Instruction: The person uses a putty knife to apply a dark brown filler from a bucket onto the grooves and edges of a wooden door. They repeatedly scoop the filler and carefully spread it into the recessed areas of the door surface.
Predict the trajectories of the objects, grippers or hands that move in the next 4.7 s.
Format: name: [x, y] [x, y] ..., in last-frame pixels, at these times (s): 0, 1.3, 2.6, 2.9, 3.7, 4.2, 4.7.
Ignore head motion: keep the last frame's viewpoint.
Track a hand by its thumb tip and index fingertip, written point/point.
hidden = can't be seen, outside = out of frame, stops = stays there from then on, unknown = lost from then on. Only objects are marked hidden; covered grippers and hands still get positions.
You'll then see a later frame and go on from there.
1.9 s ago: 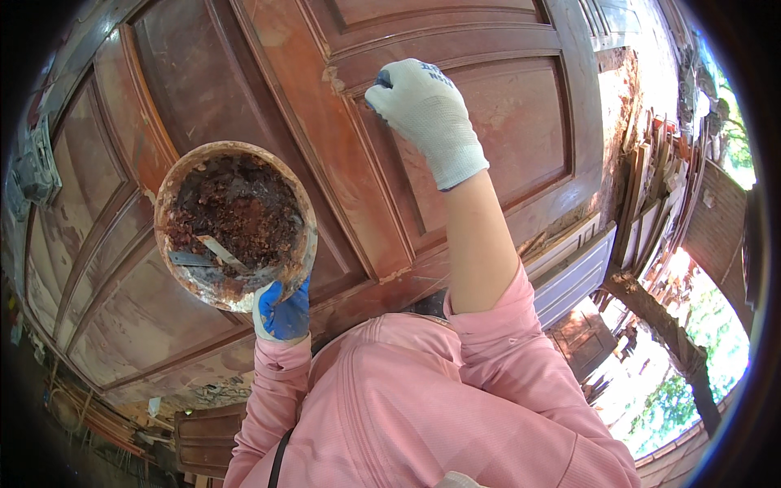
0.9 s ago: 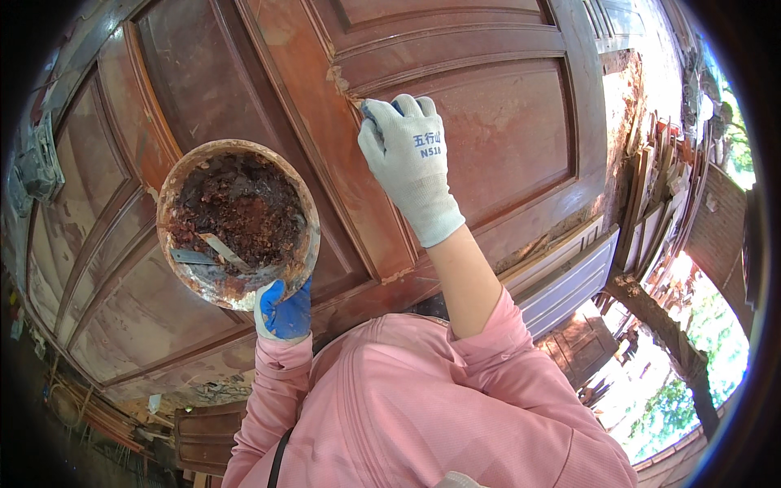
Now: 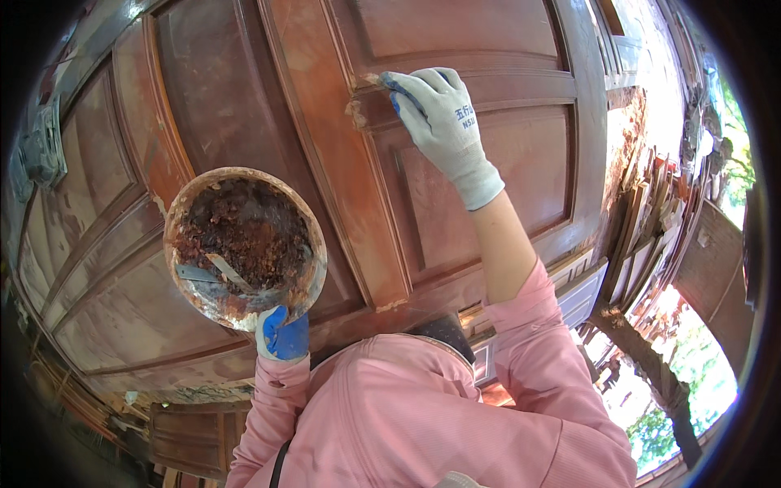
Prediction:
right hand: [399, 97]/[391, 79] [397, 78]/[382, 66] [389, 78]/[380, 72] [391, 72]/[381, 66] [390, 77]/[380, 71] [393, 98]/[375, 83] [391, 101]/[375, 89]

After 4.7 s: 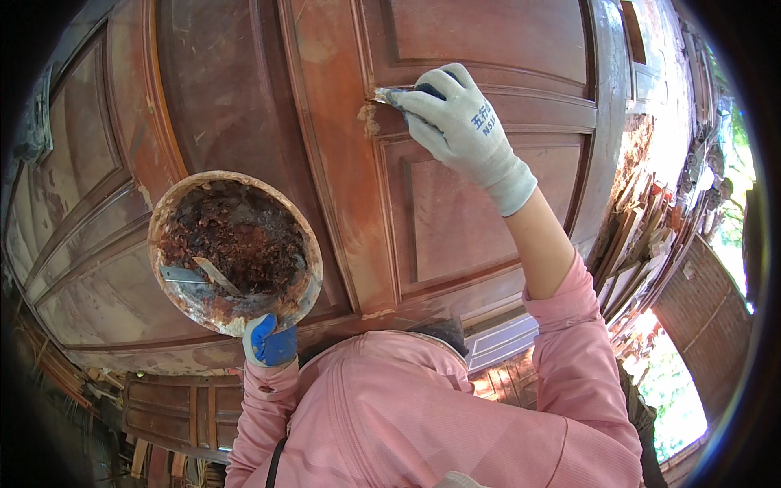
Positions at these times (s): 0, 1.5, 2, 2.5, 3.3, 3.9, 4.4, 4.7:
round bucket of brown filler: [236, 254] [306, 242] [387, 280] [403, 287] [419, 278] [371, 219] [363, 218] [362, 219]
narrow putty knife: [388, 95] [445, 288] [490, 333] [452, 312] [465, 336] [566, 272] [521, 108] [514, 108]
left hand: [268, 320]/[259, 280] [319, 317]/[321, 313] [362, 344]/[373, 344] [377, 357]/[393, 354] [380, 340]/[395, 343] [367, 286]/[369, 245] [397, 281]/[359, 234] [398, 282]/[354, 244]
right hand: [410, 114]/[396, 98] [463, 306]/[452, 286] [505, 344]/[499, 326] [459, 317]/[463, 308] [488, 343]/[477, 328] [572, 292]/[569, 269] [530, 123]/[526, 105] [522, 123]/[517, 107]

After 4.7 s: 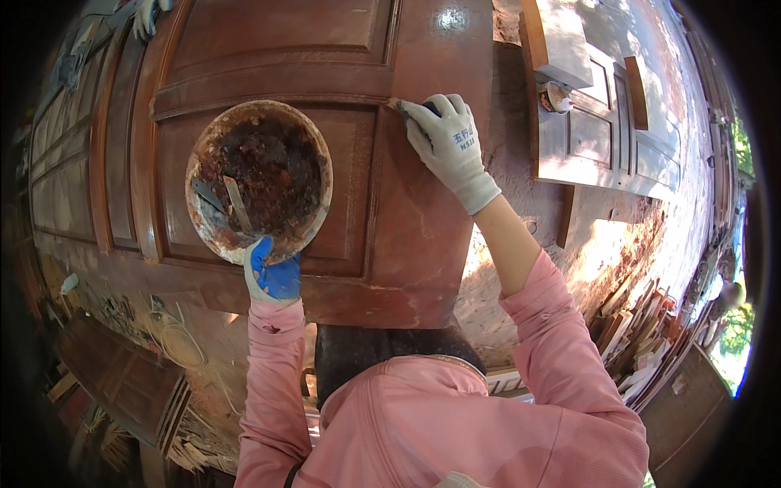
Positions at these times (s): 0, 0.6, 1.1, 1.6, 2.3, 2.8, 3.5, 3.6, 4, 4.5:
narrow putty knife: [400, 106] [399, 103] [398, 107] [401, 106] [399, 68] [402, 74] [400, 74] [403, 67] [399, 72] [400, 74]
left hand: [265, 242]/[253, 207] [264, 241]/[261, 211] [265, 241]/[264, 218] [266, 240]/[266, 221] [267, 244]/[265, 219] [269, 244]/[264, 218] [269, 244]/[270, 226] stops
right hand: [412, 122]/[403, 105] [408, 114]/[405, 103] [409, 124]/[402, 111] [410, 120]/[403, 105] [412, 80]/[405, 66] [408, 94]/[403, 78] [410, 83]/[410, 77] [410, 79]/[411, 74] [409, 81]/[408, 73] [409, 87]/[405, 71]

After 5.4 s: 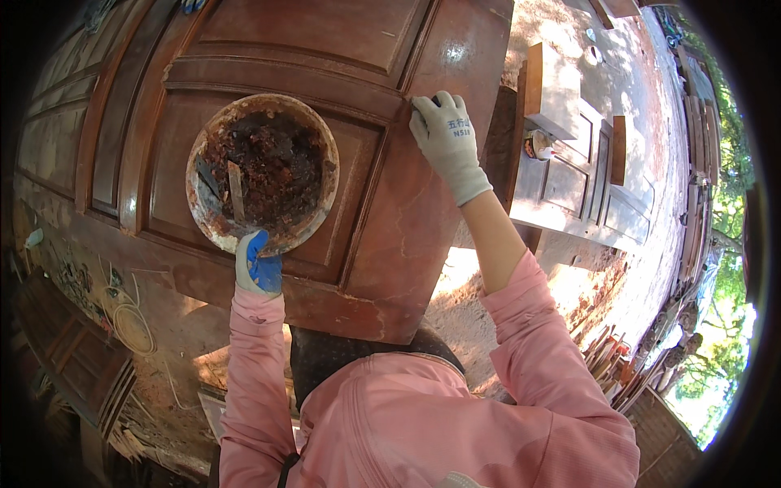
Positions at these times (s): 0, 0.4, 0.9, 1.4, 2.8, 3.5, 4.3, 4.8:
round bucket of brown filler: [262, 176] [262, 177] [264, 173] [263, 166] [279, 358] [353, 275] [349, 258] [389, 238]
narrow putty knife: [410, 100] [409, 100] [415, 97] [405, 102] [492, 276] [565, 151] [477, 85] [486, 44]
left hand: [255, 243]/[258, 228] [254, 237]/[258, 219] [256, 238]/[260, 222] [258, 223]/[263, 205] [276, 368]/[260, 329] [382, 329]/[363, 292] [395, 299]/[384, 271] [455, 257]/[426, 242]
right hand: [417, 113]/[416, 102] [416, 115]/[414, 102] [420, 108]/[420, 100] [415, 115]/[416, 105] [503, 283]/[496, 278] [581, 150]/[567, 145] [499, 94]/[484, 86] [502, 37]/[489, 41]

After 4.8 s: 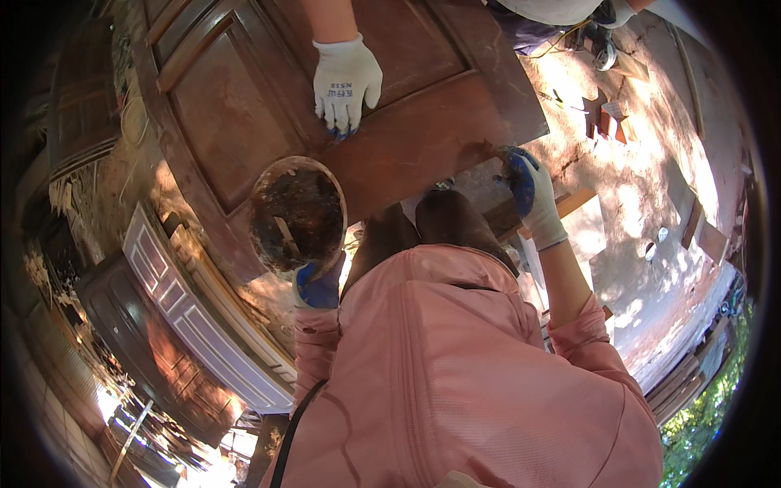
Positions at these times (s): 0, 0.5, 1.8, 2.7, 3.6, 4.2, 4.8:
round bucket of brown filler: [298, 218] [349, 198] [414, 163] [418, 148] [347, 127] stops
narrow putty knife: [498, 152] [478, 163] [445, 162] [487, 195] [517, 154] [507, 141] [505, 154]
left hand: [322, 266]/[320, 241] [350, 257]/[346, 250] [379, 230]/[381, 206] [362, 202]/[374, 191] [330, 175]/[340, 149] [335, 179]/[342, 155] [328, 176]/[341, 151]
right hand: [517, 158]/[505, 152] [495, 173]/[482, 166] [442, 171]/[446, 175] [501, 211]/[486, 196] [521, 173]/[525, 159] [500, 160]/[507, 148] [495, 173]/[507, 158]

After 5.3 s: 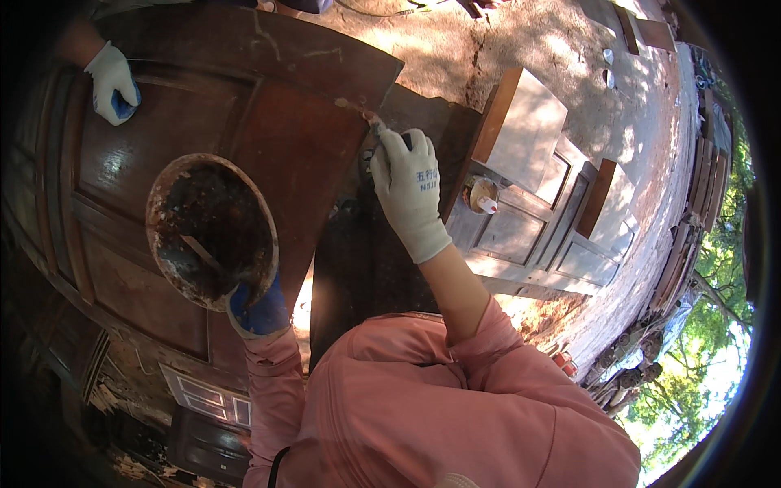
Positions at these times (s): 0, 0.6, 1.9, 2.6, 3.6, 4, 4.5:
round bucket of brown filler: [212, 233] [213, 231] [238, 230] [240, 231] stops
narrow putty knife: [375, 123] [366, 120] [278, 79] [274, 73] [284, 66] [279, 76] [273, 75]
left hand: [237, 283]/[233, 250] [270, 263]/[256, 251] [266, 287]/[259, 256] [280, 292]/[263, 280] [264, 293]/[261, 271] [268, 294]/[265, 269] [273, 298]/[272, 283]
right hand: [378, 153]/[379, 126] [372, 147]/[372, 121] [302, 89]/[281, 77] [298, 85]/[278, 71] [301, 75]/[291, 64] [296, 79]/[283, 67] [299, 80]/[277, 70]

